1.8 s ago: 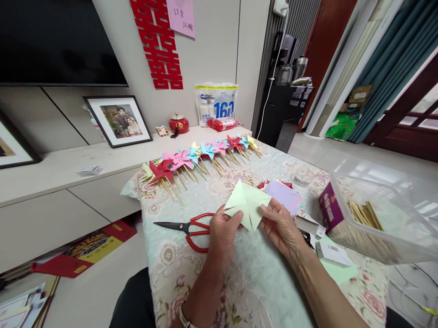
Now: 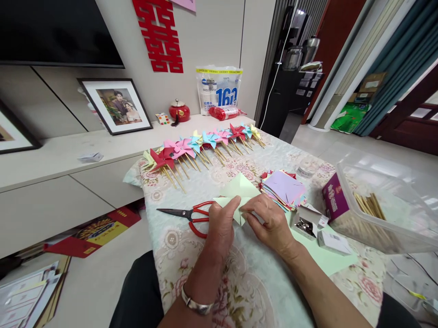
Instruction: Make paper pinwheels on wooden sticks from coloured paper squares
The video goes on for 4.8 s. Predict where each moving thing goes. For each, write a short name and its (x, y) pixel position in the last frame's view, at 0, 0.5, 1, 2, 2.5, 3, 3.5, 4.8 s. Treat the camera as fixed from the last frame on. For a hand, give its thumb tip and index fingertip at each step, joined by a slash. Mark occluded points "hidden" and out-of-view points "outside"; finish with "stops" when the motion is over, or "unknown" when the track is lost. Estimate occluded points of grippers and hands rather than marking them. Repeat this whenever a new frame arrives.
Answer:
light green paper pinwheel square: (240, 197) (238, 194) (239, 195) (245, 198) (247, 199) (246, 199) (251, 206) (253, 208)
left hand: (244, 196)/(241, 195) (244, 196)/(239, 196) (246, 197)/(242, 198) (245, 200)/(244, 209) (249, 204)/(248, 212) (248, 203)/(247, 208) (251, 207)/(251, 208) (257, 208)/(256, 201)
right hand: (247, 211)/(241, 213) (245, 215)/(236, 216) (245, 215)/(239, 218) (249, 207)/(252, 211) (251, 207)/(255, 214) (252, 206)/(256, 210) (257, 205)/(256, 184) (255, 205)/(254, 188)

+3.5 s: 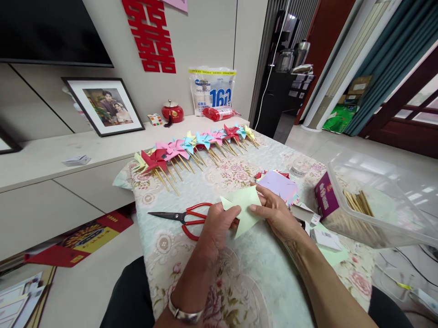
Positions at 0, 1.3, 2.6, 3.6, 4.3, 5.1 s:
light green paper pinwheel square: (244, 207) (246, 209) (232, 202) (237, 201) stops
left hand: (244, 208)/(244, 209) (250, 209)/(249, 202) (235, 202)/(235, 199) (242, 207)/(242, 200) (243, 207)/(243, 198) (241, 208)/(243, 204)
right hand: (250, 206)/(249, 185) (248, 206)/(248, 189) (245, 211)/(239, 213) (245, 209)/(248, 213) stops

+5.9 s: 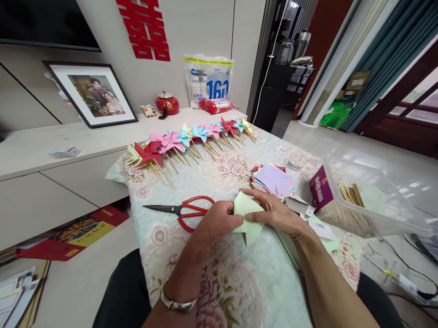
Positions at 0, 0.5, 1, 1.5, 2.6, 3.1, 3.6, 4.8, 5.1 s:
light green paper pinwheel square: (247, 219) (248, 220) (246, 200) (243, 197) (236, 199) stops
left hand: (242, 222)/(244, 221) (244, 223)/(244, 223) (249, 201)/(248, 191) (248, 198)/(248, 188) (236, 199)/(237, 194) (236, 200)/(237, 193) (234, 197)/(234, 188) (239, 200)/(240, 192) (241, 201)/(242, 190)
right hand: (247, 219)/(238, 193) (251, 221)/(237, 191) (248, 199)/(250, 175) (243, 198)/(247, 175) unknown

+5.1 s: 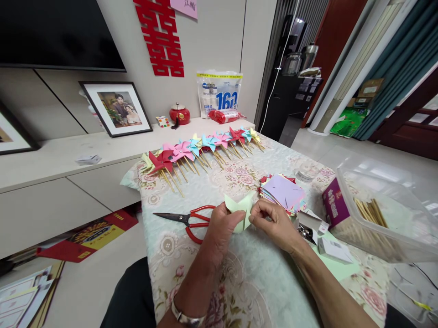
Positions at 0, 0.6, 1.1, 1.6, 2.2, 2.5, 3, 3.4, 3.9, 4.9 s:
light green paper pinwheel square: (242, 210) (243, 211) (244, 212) (247, 214) (254, 230) (255, 232) (256, 214) (250, 212) (245, 212) (240, 210)
left hand: (249, 213)/(250, 202) (250, 215)/(247, 209) (251, 215)/(247, 213) (248, 217)/(252, 214) (252, 236)/(252, 234) (253, 238)/(252, 234) (251, 209)/(250, 208) (258, 215)/(257, 204) (249, 212)/(250, 202) (242, 209)/(243, 204)
right hand: (251, 217)/(255, 223) (253, 218)/(256, 223) (253, 219)/(256, 224) (262, 204)/(262, 202) (260, 233)/(243, 199) (262, 235)/(241, 202) (260, 216)/(255, 188) (253, 213)/(253, 189) (256, 210)/(255, 192) (254, 217)/(251, 191)

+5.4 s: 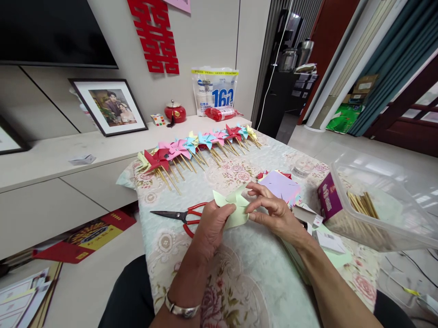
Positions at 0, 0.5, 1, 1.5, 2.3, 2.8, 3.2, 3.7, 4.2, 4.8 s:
light green paper pinwheel square: (235, 206) (238, 210) (240, 211) (241, 212) (241, 211) (242, 209) (242, 209) (242, 204) stops
left hand: (240, 205)/(242, 198) (245, 210)/(246, 201) (246, 213)/(249, 203) (248, 213)/(250, 207) (246, 213)/(249, 208) (245, 210)/(247, 205) (247, 209)/(246, 206) (244, 204)/(244, 201) stops
right hand: (248, 216)/(246, 216) (248, 213)/(250, 219) (252, 214)/(253, 219) (252, 216)/(253, 219) (253, 216)/(252, 219) (282, 192)/(279, 191) (309, 221)/(312, 233) (302, 222)/(299, 225) (300, 219)/(298, 223) (305, 220)/(300, 224)

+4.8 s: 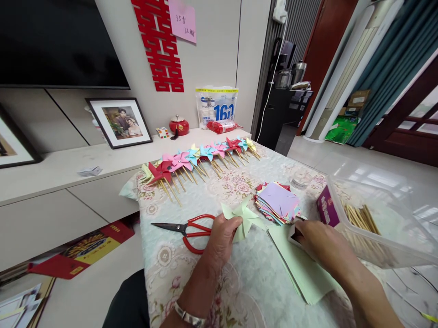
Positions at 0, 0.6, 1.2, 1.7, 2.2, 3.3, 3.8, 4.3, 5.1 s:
light green paper pinwheel square: (243, 219) (244, 219) (249, 223) (239, 213) (234, 208) hidden (237, 209) stops
left hand: (246, 218)/(245, 213) (247, 219)/(247, 216) (251, 224)/(254, 224) (241, 215)/(240, 215) (235, 210)/(234, 212) unknown
right hand: (304, 233)/(299, 237) (303, 222)/(302, 230) (270, 230)/(273, 236) (269, 220)/(267, 217) (258, 246)/(249, 251) (283, 233)/(282, 238) (280, 237)/(277, 244) (260, 249)/(255, 255) (263, 255)/(257, 253)

